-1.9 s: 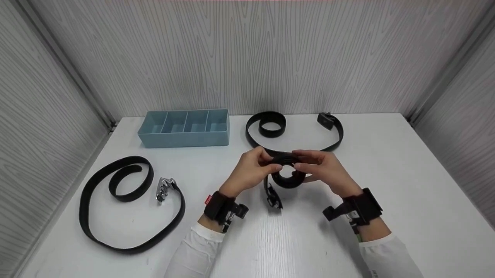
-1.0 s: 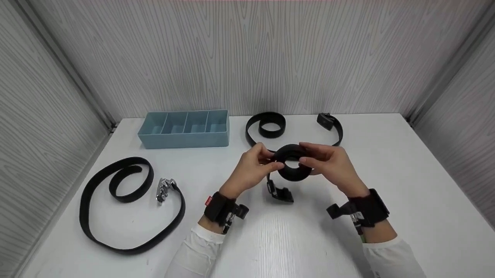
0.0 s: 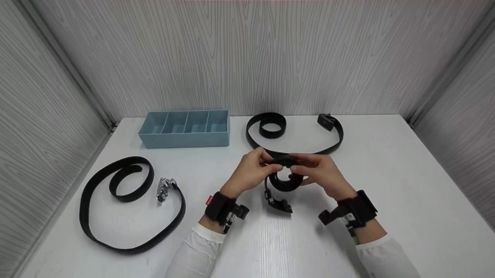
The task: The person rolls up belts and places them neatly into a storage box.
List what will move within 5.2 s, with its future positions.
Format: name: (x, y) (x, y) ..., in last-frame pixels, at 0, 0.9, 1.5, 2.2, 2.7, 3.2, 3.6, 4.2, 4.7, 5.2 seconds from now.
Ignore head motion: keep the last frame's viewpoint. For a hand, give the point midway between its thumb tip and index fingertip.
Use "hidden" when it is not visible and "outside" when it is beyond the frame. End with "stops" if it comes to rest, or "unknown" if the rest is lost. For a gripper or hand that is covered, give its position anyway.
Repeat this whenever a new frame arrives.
black belt with dark buckle: (285, 178) (284, 183) (285, 173) (286, 175) (287, 178) (287, 165) (280, 168) (288, 174) (286, 167) (282, 165)

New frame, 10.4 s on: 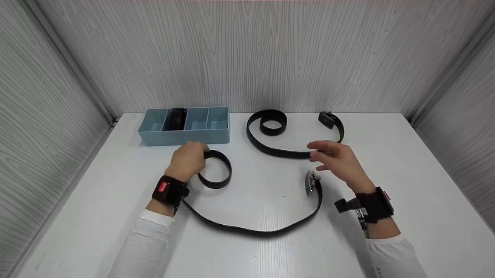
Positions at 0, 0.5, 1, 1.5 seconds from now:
black belt with silver buckle: (240, 197) (274, 190) (274, 179) (276, 175)
left hand: (204, 153) (260, 147) (268, 161) (276, 164)
right hand: (306, 146) (279, 179) (286, 163) (287, 151)

